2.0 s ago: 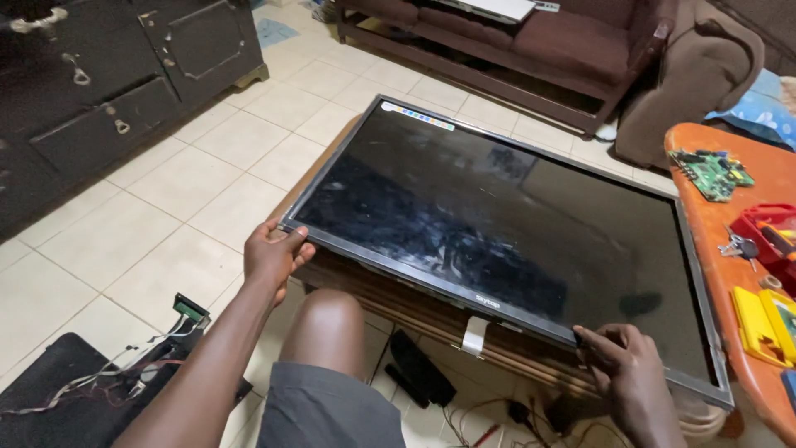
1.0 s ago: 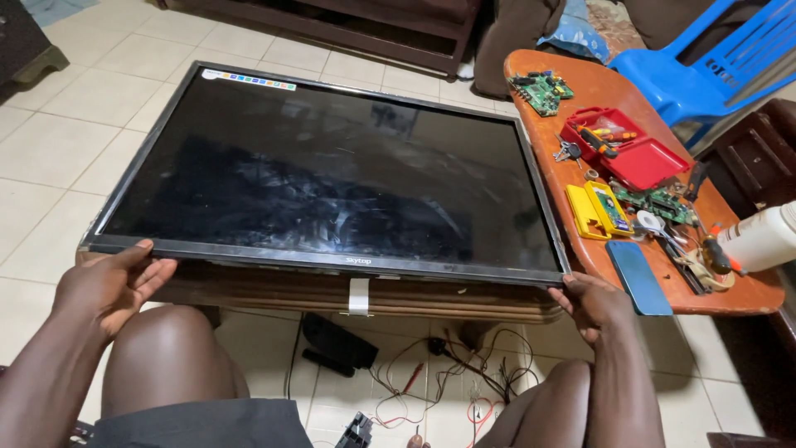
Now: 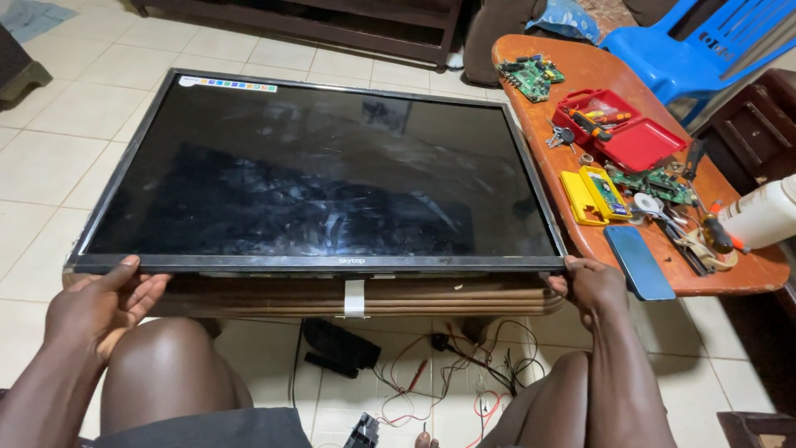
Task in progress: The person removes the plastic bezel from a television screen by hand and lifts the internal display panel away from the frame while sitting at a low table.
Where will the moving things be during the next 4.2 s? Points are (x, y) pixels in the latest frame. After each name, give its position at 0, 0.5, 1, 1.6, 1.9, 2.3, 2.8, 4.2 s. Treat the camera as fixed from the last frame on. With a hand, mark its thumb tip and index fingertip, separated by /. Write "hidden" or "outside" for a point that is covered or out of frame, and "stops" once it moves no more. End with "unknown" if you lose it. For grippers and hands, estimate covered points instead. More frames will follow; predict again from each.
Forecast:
black plastic TV bezel: (348, 261) (354, 265) (359, 267) (362, 270) (361, 272) (353, 274) (343, 278) (337, 267)
TV display panel: (333, 171) (350, 176) (352, 176) (353, 178) (348, 178) (329, 174) stops
left hand: (135, 261)/(120, 275) (76, 253)/(77, 256) (101, 189)/(81, 228) (104, 181)/(102, 220) (130, 150)/(126, 176) (147, 124)/(143, 152) (121, 135)/(121, 173) (48, 229)/(85, 260)
right hand: (579, 273)/(561, 259) (568, 254)/(565, 251) (564, 232)/(572, 249) (564, 230)/(569, 255) (559, 224)/(569, 252) (550, 225)/(548, 261) (552, 220)/(548, 252) (562, 247)/(551, 283)

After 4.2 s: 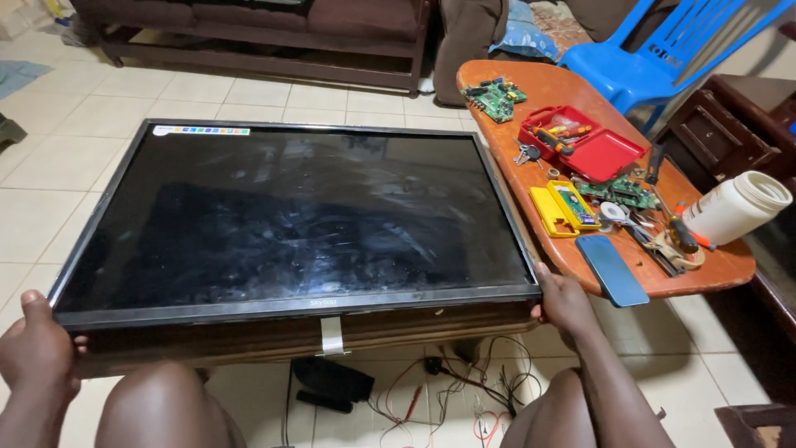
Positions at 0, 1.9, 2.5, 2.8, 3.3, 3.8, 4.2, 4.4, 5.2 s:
black plastic TV bezel: (321, 302) (325, 290) (324, 298) (324, 296) (327, 295) (329, 293) (329, 280) (328, 274) (330, 280)
TV display panel: (308, 209) (307, 203) (312, 207) (312, 204) (316, 202) (325, 202) stops
right hand: (539, 262)/(532, 298) (555, 250)/(546, 258) (545, 266)/(541, 274) (545, 266)/(534, 287) (540, 252)/(536, 290) (532, 247)/(539, 282) (534, 245)/(540, 279) (537, 243)/(533, 273) (540, 245)/(539, 266)

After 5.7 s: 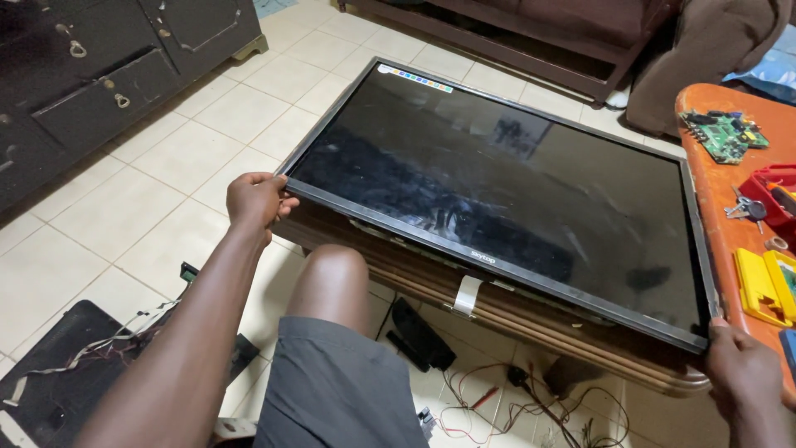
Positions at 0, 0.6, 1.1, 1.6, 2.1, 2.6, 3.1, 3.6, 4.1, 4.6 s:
TV display panel: (500, 182) (500, 182) (500, 182) (504, 188) (484, 177) (481, 178) (493, 176) stops
left hand: (281, 179)/(278, 180) (280, 174)/(278, 185) (277, 179)/(282, 182) (290, 161)/(280, 197) (287, 164)/(275, 205) (286, 166)/(278, 201) (285, 167)/(286, 191) (330, 196)/(315, 200) (322, 198)/(309, 203) (323, 191)/(308, 191)
right hand: (720, 317)/(705, 341) (719, 317)/(702, 343) (717, 318)/(707, 344) (717, 317)/(696, 341) (728, 316)/(710, 341) (728, 314)/(715, 338) (718, 348)/(674, 362) (639, 325)/(631, 328) (641, 325)/(637, 327) (701, 342)/(686, 348)

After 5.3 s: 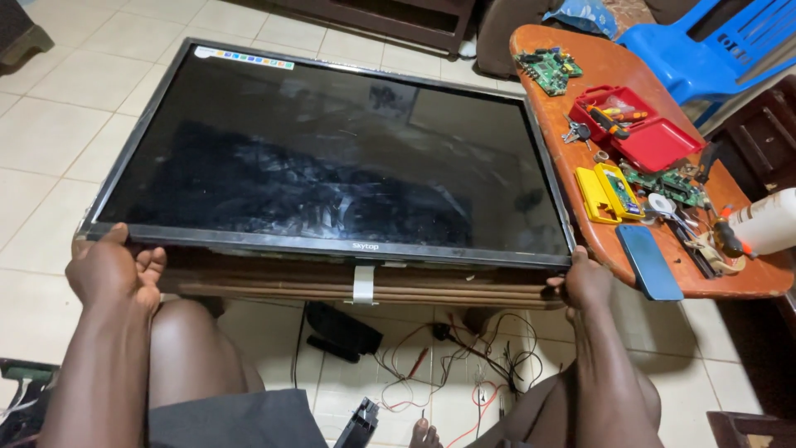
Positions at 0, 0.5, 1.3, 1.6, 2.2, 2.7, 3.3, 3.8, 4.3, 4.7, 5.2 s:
black plastic TV bezel: (363, 246) (362, 247) (351, 248) (351, 251) (349, 252) (348, 256) (349, 255) (346, 252) (311, 249) (315, 255) (311, 250)
TV display panel: (348, 152) (346, 152) (337, 154) (343, 158) (336, 161) (336, 164) (337, 163) (336, 159) (336, 162) (347, 170) (346, 162)
left hand: (127, 239)/(108, 229) (116, 235)/(104, 229) (105, 225)/(110, 231) (81, 224)/(78, 218) (70, 224)/(73, 219) (72, 224)/(72, 218) (76, 218)/(79, 208) (75, 212)/(83, 218) (468, 315)/(473, 317) (534, 308)/(533, 331) (538, 308)/(534, 332)
right hand: (581, 250)/(566, 262) (573, 225)/(573, 254) (567, 235)/(580, 266) (568, 219)/(576, 252) (564, 222)/(578, 251) (561, 221)/(563, 253) (566, 221)/(571, 250) (564, 224)/(574, 254) (552, 247)/(568, 279) (554, 294)/(541, 338) (544, 294)/(522, 315)

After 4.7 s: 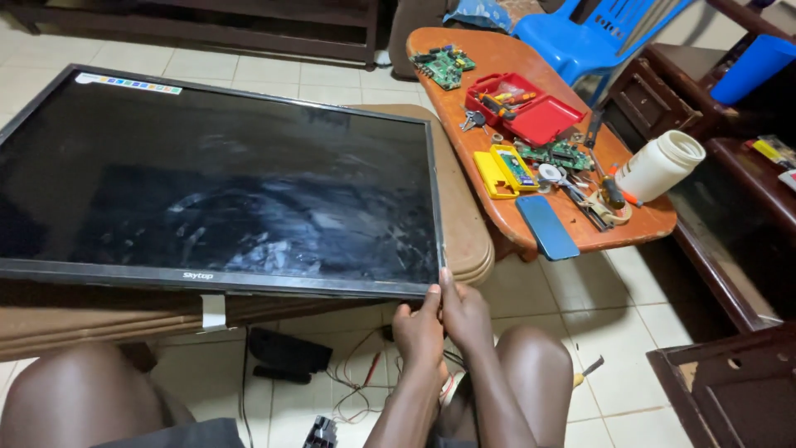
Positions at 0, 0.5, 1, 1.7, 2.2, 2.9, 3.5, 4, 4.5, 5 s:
black plastic TV bezel: (199, 275) (199, 270) (197, 274) (188, 264) (197, 271) (206, 273) (223, 265) (224, 267) (216, 256) (191, 252)
TV display panel: (226, 184) (231, 177) (224, 178) (210, 173) stops
left hand: (434, 284)/(437, 306) (441, 283)/(442, 307) (414, 285)/(422, 298) (182, 279)/(199, 283) outside outside outside outside outside outside
right hand: (446, 267)/(443, 310) (447, 269)/(435, 293) (443, 268)/(452, 292) (451, 249)/(451, 243) (442, 261)/(444, 261) (447, 264)/(446, 287) (457, 245)/(446, 272) (456, 247)/(453, 279) (466, 224)/(452, 239) (497, 209)/(483, 220)

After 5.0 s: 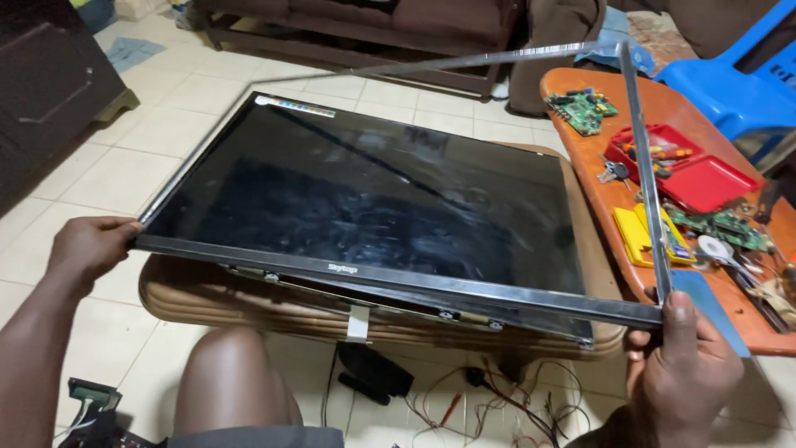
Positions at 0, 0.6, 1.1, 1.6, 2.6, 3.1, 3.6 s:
black plastic TV bezel: (345, 269) (355, 275) (352, 268) (352, 273) (357, 285) stops
left hand: (139, 225)/(139, 224) (139, 224)/(141, 223) (132, 208)/(133, 208) (132, 215)/(133, 214) (137, 227)/(142, 225) stops
right hand: (683, 294)/(656, 300) (632, 302)/(609, 312) (629, 298)/(605, 309) (627, 302)/(603, 310) (608, 326)/(597, 349) (587, 325)/(587, 331) (594, 310)/(573, 336)

